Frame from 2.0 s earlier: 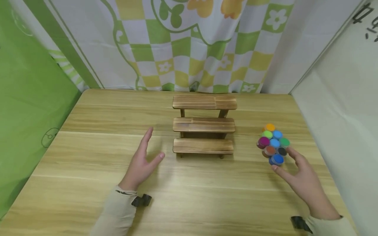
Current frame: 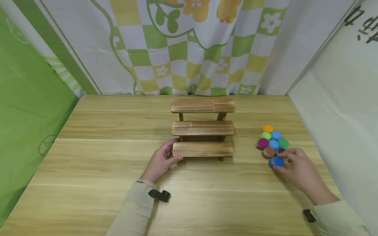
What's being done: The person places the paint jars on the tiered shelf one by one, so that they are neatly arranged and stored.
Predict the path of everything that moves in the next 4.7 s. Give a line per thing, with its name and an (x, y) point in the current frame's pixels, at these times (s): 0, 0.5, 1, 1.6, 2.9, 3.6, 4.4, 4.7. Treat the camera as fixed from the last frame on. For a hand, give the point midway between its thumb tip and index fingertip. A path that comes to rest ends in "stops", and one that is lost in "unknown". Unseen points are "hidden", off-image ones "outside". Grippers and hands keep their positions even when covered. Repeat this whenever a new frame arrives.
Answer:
dark blue paint jar: (276, 163) (277, 161) (270, 158) (262, 154) (244, 137) (236, 128) (220, 118) (215, 116)
right hand: (277, 162) (276, 160) (269, 157) (263, 152) (244, 135) (237, 127) (220, 118) (215, 115)

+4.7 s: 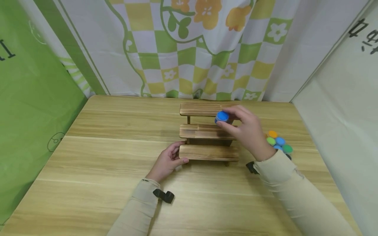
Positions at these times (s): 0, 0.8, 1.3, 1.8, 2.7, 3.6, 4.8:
dark blue paint jar: (222, 118) (211, 113) (207, 111) (203, 110) (197, 105) (189, 105) (189, 106)
right hand: (222, 118) (211, 113) (207, 111) (202, 110) (196, 106) (189, 105) (199, 109)

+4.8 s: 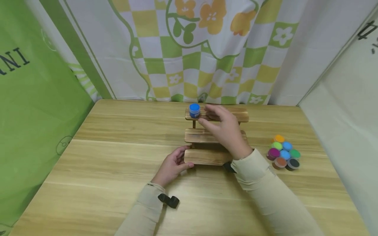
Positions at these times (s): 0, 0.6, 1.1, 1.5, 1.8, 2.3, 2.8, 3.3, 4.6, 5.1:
right hand: (204, 113) (214, 123) (222, 132) (226, 136) (230, 137) (242, 134) (256, 132) (270, 132) (298, 143) (296, 149)

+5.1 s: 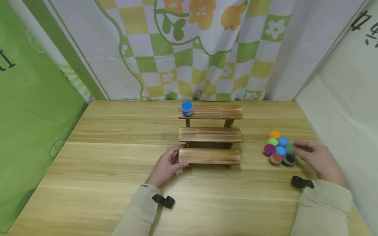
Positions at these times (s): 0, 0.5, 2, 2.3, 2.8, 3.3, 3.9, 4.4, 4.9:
green paint jar: (290, 150) (290, 150) (291, 148) (294, 146) (294, 144) (288, 141) (283, 137) (276, 134) (270, 132)
right hand: (292, 145) (289, 146) (293, 144) (295, 141) (294, 139) (289, 136) (285, 133) (278, 130) (271, 128)

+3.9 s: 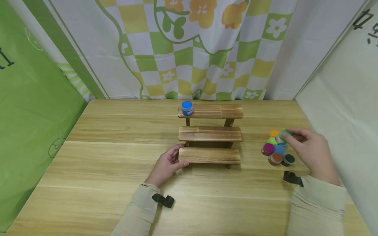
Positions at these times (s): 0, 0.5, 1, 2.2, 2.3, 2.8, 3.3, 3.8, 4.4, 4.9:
green paint jar: (283, 137) (277, 134) (271, 132) (259, 128) (257, 128) (247, 124) (236, 119) (225, 116) (217, 113) (214, 111)
right hand: (286, 132) (278, 130) (271, 128) (260, 124) (257, 125) (246, 123) (236, 119) (225, 116) (217, 111) (215, 109)

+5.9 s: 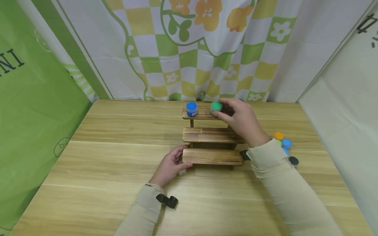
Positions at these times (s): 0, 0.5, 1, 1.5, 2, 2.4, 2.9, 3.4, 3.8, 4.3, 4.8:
right hand: (218, 108) (226, 113) (237, 118) (243, 122) (251, 126) (262, 132) (277, 142) (290, 149) (292, 152) (292, 155) (292, 158)

